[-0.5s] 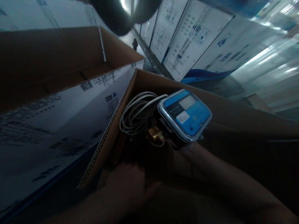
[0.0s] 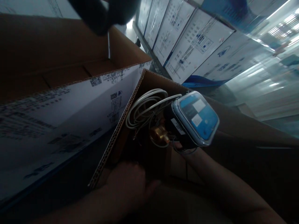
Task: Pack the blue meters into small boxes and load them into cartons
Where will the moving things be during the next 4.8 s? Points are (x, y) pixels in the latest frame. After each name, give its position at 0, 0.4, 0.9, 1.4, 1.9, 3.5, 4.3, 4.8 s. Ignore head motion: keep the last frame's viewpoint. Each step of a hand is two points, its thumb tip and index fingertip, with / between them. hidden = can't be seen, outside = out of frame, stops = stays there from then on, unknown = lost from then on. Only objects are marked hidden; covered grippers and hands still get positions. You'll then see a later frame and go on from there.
small brown cardboard box: (144, 152) (144, 152) (144, 152) (145, 134) (154, 140) (158, 132) stops
small brown cardboard box: (178, 166) (178, 166) (178, 166) (178, 166) (178, 166) (175, 148) (165, 148) (203, 151)
small brown cardboard box: (199, 150) (199, 150) (199, 150) (199, 150) (199, 150) (199, 150) (189, 157) (212, 170)
left hand: (156, 178)/(139, 180) (153, 178)/(132, 179) (153, 175)/(131, 181) (156, 183)/(137, 175) (136, 141)/(136, 124) (158, 124)/(157, 121) (151, 126)/(147, 126) (183, 134)/(179, 116)

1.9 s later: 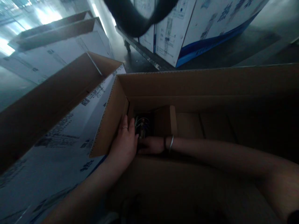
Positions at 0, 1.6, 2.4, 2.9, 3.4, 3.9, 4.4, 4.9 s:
small brown cardboard box: (147, 129) (152, 122) stops
small brown cardboard box: (188, 128) (174, 131) (169, 133) (192, 126) stops
small brown cardboard box: (216, 127) (216, 127) (201, 136) (217, 142) (211, 140) (223, 140) (225, 143) (217, 140)
small brown cardboard box: (243, 129) (243, 129) (243, 129) (243, 129) (243, 129) (243, 129) (254, 148) (259, 144)
left hand: (136, 134)/(133, 120) (156, 114)/(156, 111) (155, 117)/(152, 118) (185, 114)/(177, 99) (199, 128)/(194, 128) (198, 126)/(192, 129) (197, 130)/(192, 134) (198, 131)/(193, 134)
right hand: (140, 152)/(134, 149) (161, 148)/(146, 135) (191, 110)/(190, 111) (194, 106)/(180, 111) (189, 134)/(183, 131) (215, 116)/(209, 113) (210, 116)/(214, 116) (218, 119)/(228, 120)

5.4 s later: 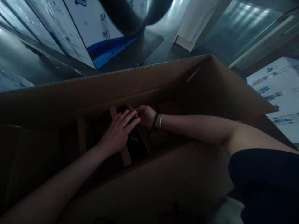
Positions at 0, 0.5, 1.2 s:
small brown cardboard box: hidden (153, 131) (153, 144)
small brown cardboard box: (172, 112) (172, 112) (176, 118)
left hand: (126, 131)/(139, 123) (129, 132)/(141, 134) (129, 132)/(140, 133)
right hand: (137, 107)/(137, 112) (156, 121)/(156, 124) (160, 100)/(164, 101)

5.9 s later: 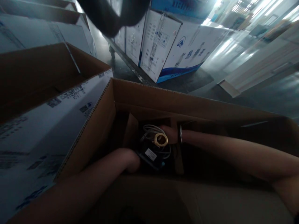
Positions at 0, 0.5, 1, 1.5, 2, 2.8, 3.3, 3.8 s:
blue meter with brass fitting and cable: (154, 148) (146, 141) (147, 141) (148, 141) (148, 141) hidden hidden hidden
small brown cardboard box: (149, 149) (147, 147) (151, 146) (148, 144) (148, 146) (151, 143) (150, 145) (144, 144)
left hand: (132, 172)/(137, 177) (137, 169)/(145, 173) (142, 129)/(146, 123) (138, 130)/(133, 116) (140, 130)/(136, 119) (153, 140)/(143, 125) (158, 133)/(159, 131) (155, 139)/(156, 139)
right hand: (155, 143)/(151, 140) (146, 145)/(145, 143) unknown

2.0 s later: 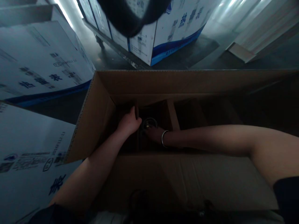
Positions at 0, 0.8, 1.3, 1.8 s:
small brown cardboard box: (181, 118) (181, 118) (185, 129) (187, 125)
left hand: (139, 118)/(134, 108) (152, 124)/(142, 113) (157, 117)/(159, 115) (157, 124)/(158, 124)

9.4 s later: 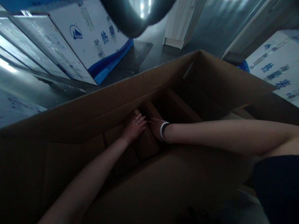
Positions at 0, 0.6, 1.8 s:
small brown cardboard box: (146, 137) (142, 138) (118, 142)
small brown cardboard box: (164, 113) (164, 113) (150, 134)
left hand: (146, 129)/(148, 123) (149, 128)/(149, 127) (146, 144)/(148, 141)

